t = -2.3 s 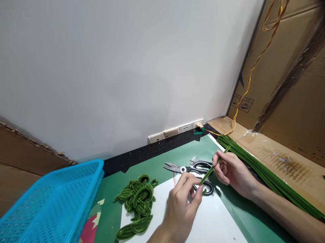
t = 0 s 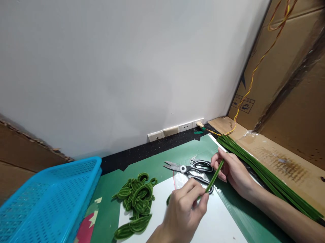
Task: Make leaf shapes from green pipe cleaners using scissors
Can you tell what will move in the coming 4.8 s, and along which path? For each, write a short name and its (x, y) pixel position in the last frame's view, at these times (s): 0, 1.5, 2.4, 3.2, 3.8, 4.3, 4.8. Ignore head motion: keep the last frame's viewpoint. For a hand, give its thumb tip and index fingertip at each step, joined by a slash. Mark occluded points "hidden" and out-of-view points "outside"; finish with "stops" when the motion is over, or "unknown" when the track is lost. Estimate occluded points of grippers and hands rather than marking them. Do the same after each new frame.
green pipe cleaner: (215, 177) (219, 181) (218, 177) (223, 181) (220, 177) (222, 182) (220, 178)
left hand: (205, 195)/(208, 202) (214, 211)/(215, 216) (212, 207)/(216, 210) (212, 206)/(215, 211) (208, 200)/(212, 205) (209, 205)/(212, 211) (207, 205)/(210, 212)
right hand: (217, 147)/(212, 165) (207, 162)/(208, 179) (205, 169)/(210, 184) (216, 165)/(211, 175) (209, 166)/(208, 169) (226, 150)/(217, 160) (213, 166)/(206, 156)

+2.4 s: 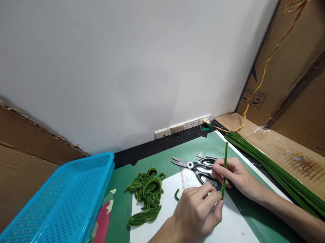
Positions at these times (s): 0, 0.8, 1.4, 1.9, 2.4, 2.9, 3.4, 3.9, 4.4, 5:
green pipe cleaner: (225, 172) (230, 176) (227, 172) (230, 177) (227, 173) (231, 172) (237, 187) (225, 192) (219, 200) (215, 178)
left hand: (219, 201)/(223, 204) (220, 199)/(222, 205) (216, 194)/(219, 198) (216, 199)/(220, 205) (214, 199)/(218, 205) (213, 198)/(217, 202) (220, 213)/(226, 212) (217, 196)/(216, 204) (205, 192)/(204, 187) (214, 192)/(213, 191)
right hand: (212, 164)/(217, 179) (224, 160)/(218, 171) (216, 162)/(215, 164) (234, 145)/(225, 155) (220, 162)/(213, 152) (220, 161)/(213, 154) (225, 160)/(216, 179) (224, 175)/(215, 186) (231, 208)/(216, 200) (215, 185)/(208, 178)

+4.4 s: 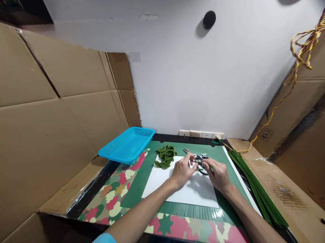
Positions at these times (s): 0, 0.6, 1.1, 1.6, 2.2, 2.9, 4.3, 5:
green pipe cleaner: (202, 165) (205, 158) (206, 157) (205, 162) (200, 162) (190, 157) (201, 161) (202, 160)
left hand: (196, 162)/(196, 160) (201, 164)/(201, 166) (201, 163)/(200, 166) (203, 159)/(201, 161) (204, 164)/(204, 167) (194, 153)/(195, 157) (204, 161)/(199, 168) (204, 163)/(204, 163)
right hand: (204, 162)/(200, 164) (202, 159)/(201, 158) (205, 156)/(204, 154) (204, 160)/(202, 153) (203, 166)/(196, 157) (199, 164)/(199, 157) (204, 162)/(205, 158) (203, 159)/(204, 155)

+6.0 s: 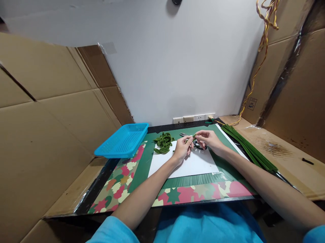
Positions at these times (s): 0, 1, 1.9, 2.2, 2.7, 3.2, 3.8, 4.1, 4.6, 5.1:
left hand: (196, 137)/(196, 138) (191, 134)/(193, 136) (196, 136)/(197, 139) (199, 138)/(199, 141) (200, 139)/(200, 143) (197, 138)/(196, 148) (199, 139)/(198, 148) (198, 139)/(196, 147) (198, 140)/(198, 145) (198, 141)/(198, 144)

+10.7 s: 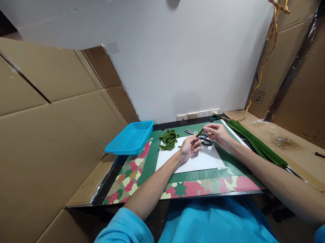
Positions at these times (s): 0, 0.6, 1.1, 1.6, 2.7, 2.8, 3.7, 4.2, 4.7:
left hand: (198, 132)/(199, 140) (199, 132)/(200, 140) (200, 131)/(199, 140) (201, 133)/(202, 139) (205, 136)/(203, 141) (205, 136)/(203, 141) (203, 136)/(203, 144) stops
right hand: (203, 128)/(205, 130) (203, 128)/(204, 129) (203, 126)/(202, 127) (200, 130)/(203, 133) (200, 128)/(205, 136) (200, 129)/(205, 136) (201, 129)/(205, 134) (201, 129)/(204, 135) (200, 130)/(199, 128)

